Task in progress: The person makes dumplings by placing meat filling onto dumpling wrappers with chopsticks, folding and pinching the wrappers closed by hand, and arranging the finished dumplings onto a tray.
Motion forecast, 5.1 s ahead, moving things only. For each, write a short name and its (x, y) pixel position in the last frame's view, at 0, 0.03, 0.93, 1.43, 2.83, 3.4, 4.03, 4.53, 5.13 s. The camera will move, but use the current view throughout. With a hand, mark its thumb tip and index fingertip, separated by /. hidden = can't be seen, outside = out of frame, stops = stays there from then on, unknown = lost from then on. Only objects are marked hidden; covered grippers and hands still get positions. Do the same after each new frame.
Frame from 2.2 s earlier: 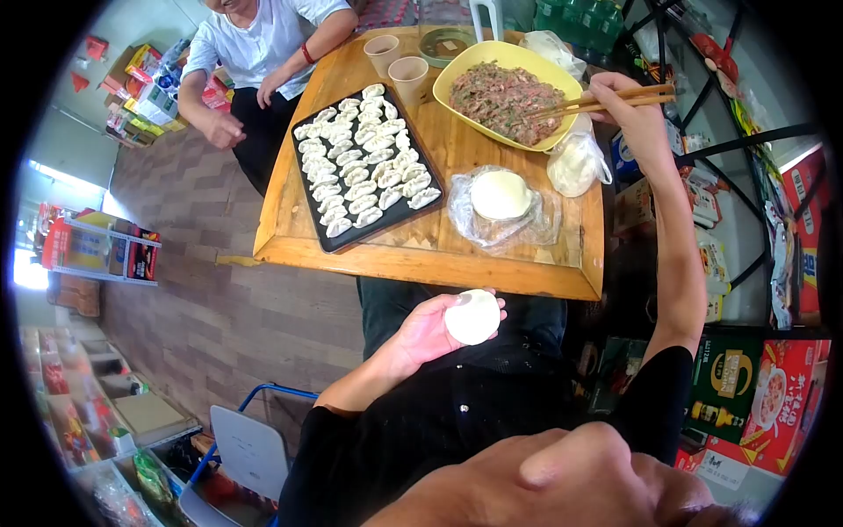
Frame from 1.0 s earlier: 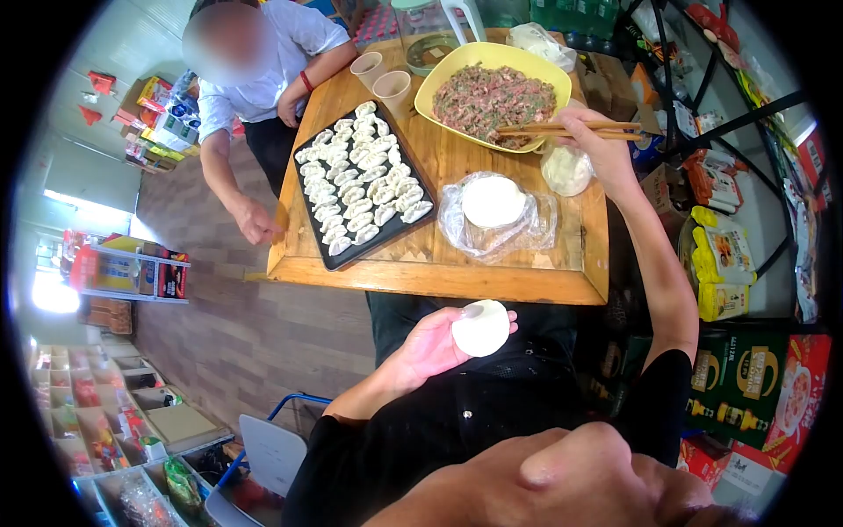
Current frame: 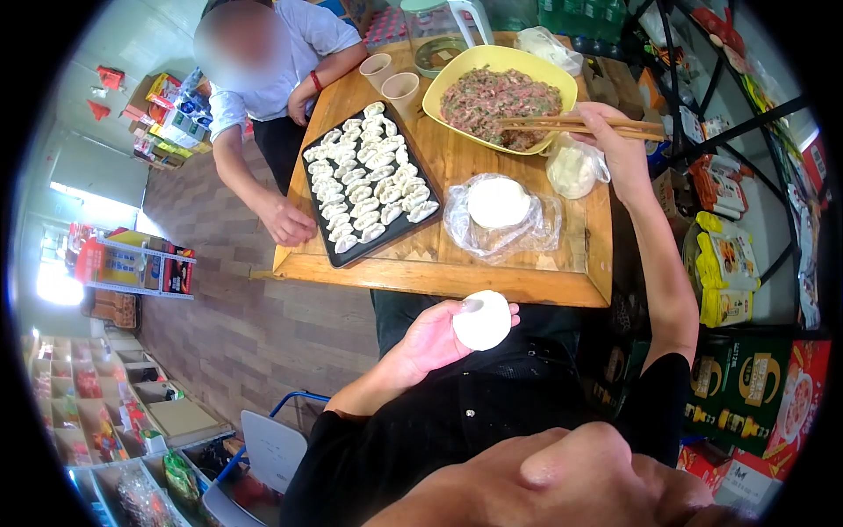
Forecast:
pair of wooden chopsticks: (581, 126) (583, 126) (563, 128) (565, 123) (582, 148) (548, 286) (535, 264) (549, 249) (547, 250)
round white dumpling wrapper: (482, 320) (482, 320) (479, 322) (478, 321) (460, 247) (460, 267) (458, 285) (447, 291) (452, 302)
left hand: (463, 305)/(502, 299) (463, 305)/(502, 300) (465, 309)/(499, 303) (465, 308)/(499, 302) (430, 220)/(481, 218) (413, 224)/(477, 232) (416, 244)/(476, 255) (408, 249)/(470, 260) (424, 260)/(482, 275)
right hand: (588, 112)/(575, 107) (589, 111)/(576, 107) (554, 116)/(546, 112) (560, 110)/(550, 108) (603, 138)/(590, 126) (572, 308)/(561, 272) (558, 237)/(546, 232) (588, 217)/(571, 210) (569, 221)/(557, 217)

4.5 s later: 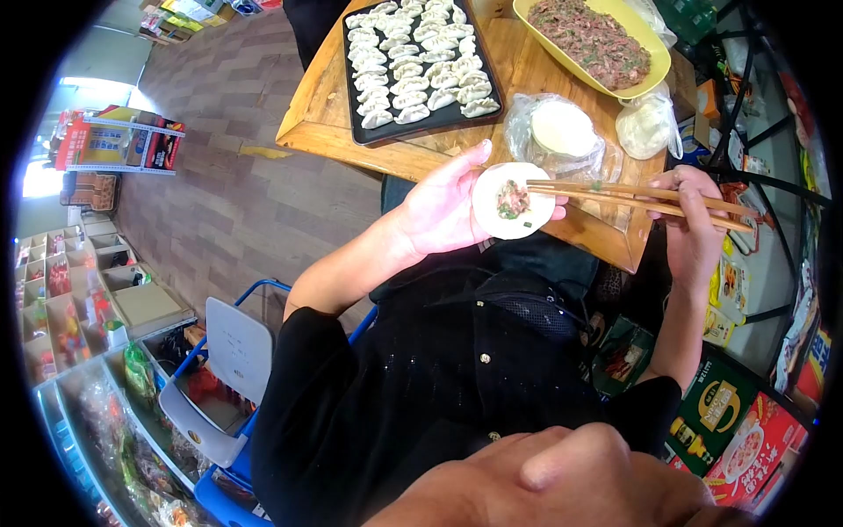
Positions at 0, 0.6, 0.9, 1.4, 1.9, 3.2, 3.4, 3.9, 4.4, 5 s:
pair of wooden chopsticks: (637, 198) (631, 198) (696, 111) (652, 65) (650, 70) (663, 190) (666, 213) (657, 195) (675, 161) (710, 152)
round white dumpling wrapper: (514, 200) (517, 215) (510, 219) (508, 213) (526, 201) (542, 169) (537, 182) (531, 190) (548, 163) (535, 154)
left hand: (484, 138)/(547, 175) (501, 157)/(557, 197) (491, 170)/(541, 200) (491, 170)/(534, 201) (498, 144)/(549, 193) (492, 94)/(573, 142) (484, 104)/(566, 154) (479, 115)/(566, 160) (497, 89)/(584, 131) (487, 87)/(568, 130)
right hand: (687, 186)/(671, 171) (663, 180)/(651, 171) (723, 115)/(712, 98) (650, 55)/(643, 49) (652, 60)/(643, 56) (700, 197)/(701, 157) (692, 234)/(717, 171) (702, 202)/(695, 175) (723, 177)/(716, 157) (749, 158)/(755, 120)

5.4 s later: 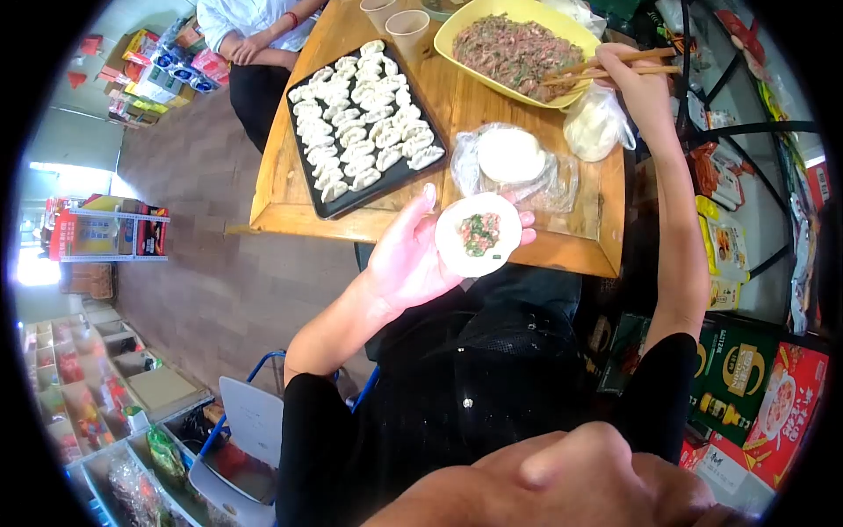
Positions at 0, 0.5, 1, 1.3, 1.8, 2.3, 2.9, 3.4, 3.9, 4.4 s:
pair of wooden chopsticks: (610, 67) (594, 76) stops
round white dumpling wrapper: (478, 235) (498, 264) (514, 309) (498, 282) (557, 193) (573, 176) (558, 173) (552, 175) (539, 164) (538, 164)
left hand: (429, 180)/(508, 206) (467, 217)/(534, 218) (536, 329)/(544, 249) (516, 277)/(517, 209) (424, 36)/(408, 32) (413, 43)/(408, 37) (519, 139)/(542, 116) (508, 194)/(522, 155) (506, 231)/(523, 185) (546, 245)/(551, 180)
right hand: (603, 55)/(594, 54) (603, 181)/(541, 186) (537, 264)/(497, 277) (516, 259)/(481, 252) (583, 179)/(530, 164) (607, 163)/(553, 147) (594, 151)/(546, 132) (592, 148)/(550, 128) (573, 135)/(526, 124) (579, 129)/(520, 118)

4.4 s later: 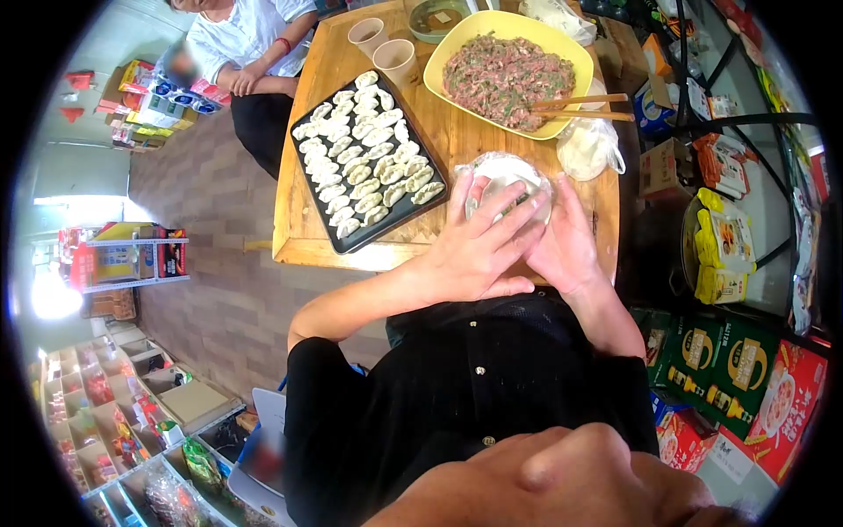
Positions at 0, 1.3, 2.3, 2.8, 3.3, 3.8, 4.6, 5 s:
round white dumpling wrapper: (523, 212) (516, 220) (518, 242) (521, 248) (507, 258) (487, 272) (487, 245) (489, 242)
left hand: (531, 285)/(536, 225) (484, 257)/(506, 264) (500, 234)/(493, 230) (507, 244)/(497, 240) (488, 241)/(476, 219) (492, 281)/(484, 260) (484, 261)/(475, 227) (475, 249)/(473, 239)
right hand: (561, 175)/(505, 169) (547, 183)/(500, 174) (509, 257)/(493, 228) (516, 252)/(496, 244) (514, 253)/(488, 240) (506, 254)/(491, 217) (520, 240)/(504, 225) (502, 241)/(494, 224)

